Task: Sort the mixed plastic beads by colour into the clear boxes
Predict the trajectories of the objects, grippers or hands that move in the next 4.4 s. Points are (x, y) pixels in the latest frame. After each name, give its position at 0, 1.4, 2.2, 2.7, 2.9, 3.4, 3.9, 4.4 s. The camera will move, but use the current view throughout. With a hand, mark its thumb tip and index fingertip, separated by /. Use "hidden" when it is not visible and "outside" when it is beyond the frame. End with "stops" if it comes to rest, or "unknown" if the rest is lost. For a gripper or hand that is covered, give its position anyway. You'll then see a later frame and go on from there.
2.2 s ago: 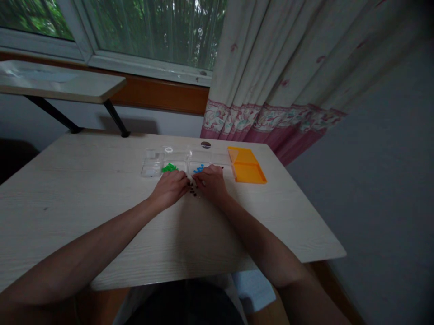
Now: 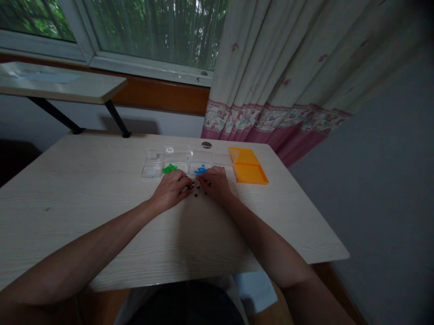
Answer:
small dark brown bead: (191, 183) (187, 181) (223, 168) hidden hidden hidden hidden hidden
left hand: (191, 190)/(191, 186) (188, 180)/(185, 186) (185, 177)/(185, 182) (185, 177)/(185, 182) (185, 177)/(185, 182) (190, 189)/(187, 183) stops
right hand: (198, 179)/(198, 180) (192, 186)/(189, 183) (225, 166)/(225, 169) (225, 167)/(225, 169) (227, 165)/(226, 169) (222, 166)/(222, 168) (216, 168)/(216, 171) (216, 167)/(216, 171)

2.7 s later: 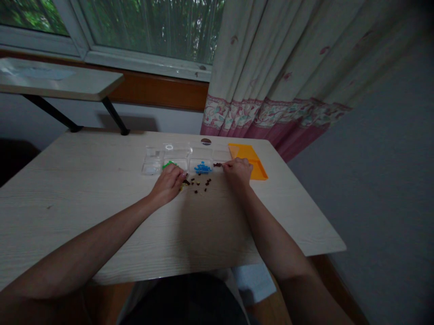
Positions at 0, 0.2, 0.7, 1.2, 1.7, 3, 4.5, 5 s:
small dark brown bead: hidden hidden hidden hidden hidden (188, 179) (190, 176) (201, 171)
left hand: (185, 174)/(185, 179) (185, 174)/(185, 179) (190, 186)/(187, 179) (191, 187)/(184, 182) (192, 187)/(186, 183) (188, 181)/(187, 182) (187, 179)/(190, 174) (182, 176)/(187, 172)
right hand: (225, 163)/(225, 166) (226, 162)/(226, 165) (222, 162)/(221, 165) (216, 164)/(215, 168) (216, 164)/(215, 167) (217, 163)/(216, 167) (191, 183)/(190, 182) (204, 171)/(203, 170)

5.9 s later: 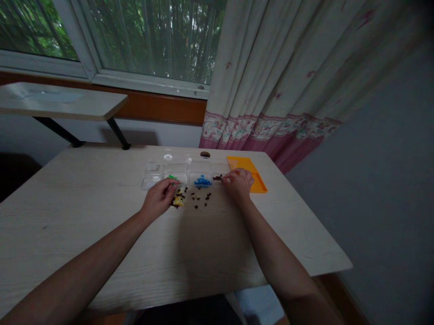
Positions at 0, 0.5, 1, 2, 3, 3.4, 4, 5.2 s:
small dark brown bead: hidden hidden hidden hidden (187, 193) (185, 195) (227, 173) hidden
left hand: (176, 187)/(178, 185) (177, 188)/(180, 186) (172, 191)/(179, 189) (183, 209)/(179, 202) (186, 192)/(185, 188) (185, 193)/(186, 190) (180, 190)/(181, 186) (177, 197)/(183, 193)
right hand: (225, 178)/(225, 179) (228, 175)/(228, 177) (228, 174)/(227, 176) (226, 174)/(225, 176) (189, 200)/(185, 195) (188, 201)/(185, 199) (230, 172)/(230, 172) (229, 173)/(228, 177)

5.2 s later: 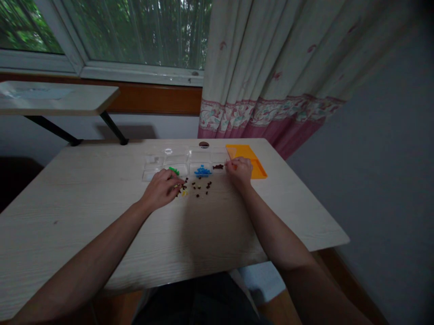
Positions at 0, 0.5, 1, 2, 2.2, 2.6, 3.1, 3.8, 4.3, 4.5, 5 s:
left hand: (179, 187)/(184, 183) (180, 193)/(181, 190) (182, 193)/(181, 191) (185, 197)/(179, 191) (185, 196)/(181, 192) (185, 194)/(183, 193) (184, 194)/(183, 191) (183, 188)/(181, 189) (184, 185)/(184, 189) stops
right hand: (229, 161)/(228, 165) (229, 161)/(228, 165) (228, 161)/(228, 165) (228, 161)/(228, 165) (228, 161)/(227, 165) (228, 161)/(227, 165) (228, 161)/(227, 165) (227, 160)/(227, 165) (192, 189)/(186, 184) (190, 190)/(184, 186) (191, 188)/(187, 188)

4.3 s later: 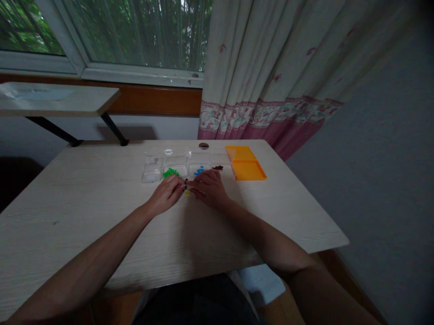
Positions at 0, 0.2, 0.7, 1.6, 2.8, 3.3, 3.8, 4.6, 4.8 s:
small dark brown bead: (186, 184) (186, 185) (185, 185) (223, 164) hidden hidden hidden hidden hidden
left hand: (184, 186)/(183, 190) (184, 186)/(184, 190) (182, 184)/(183, 189) (176, 179)/(176, 184) (183, 187)/(181, 184) (183, 192)/(182, 189) (183, 188)/(181, 187) (187, 182)/(183, 189) (187, 182)/(184, 189)
right hand: (191, 190)/(186, 184) (189, 191)/(183, 186) (190, 189)/(187, 189) (226, 164)/(225, 164) (220, 164)/(220, 165) (222, 163)/(221, 165) (216, 165)/(216, 167) (190, 188)/(185, 187) (190, 188)/(185, 188)

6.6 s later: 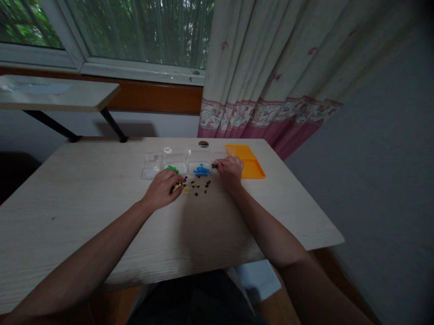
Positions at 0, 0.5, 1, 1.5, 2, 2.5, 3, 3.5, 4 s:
small dark brown bead: hidden (184, 186) (185, 181) (188, 184) (187, 184) (187, 184) (189, 180) (218, 162) (216, 166)
left hand: (182, 187)/(184, 182) (182, 187)/(183, 187) (183, 181)/(183, 181) (185, 183)/(184, 187) (186, 184)/(184, 189) (186, 183)/(184, 189) (184, 181)/(182, 189) (182, 180)/(179, 189) (177, 176)/(177, 184)
right hand: (218, 162)/(216, 162) (218, 162)/(216, 163) (202, 174)/(199, 171) (190, 188)/(188, 186) (190, 188)/(188, 187) (190, 188)/(188, 186) (192, 183)/(190, 183) (220, 161)/(219, 161) (219, 161)/(217, 161)

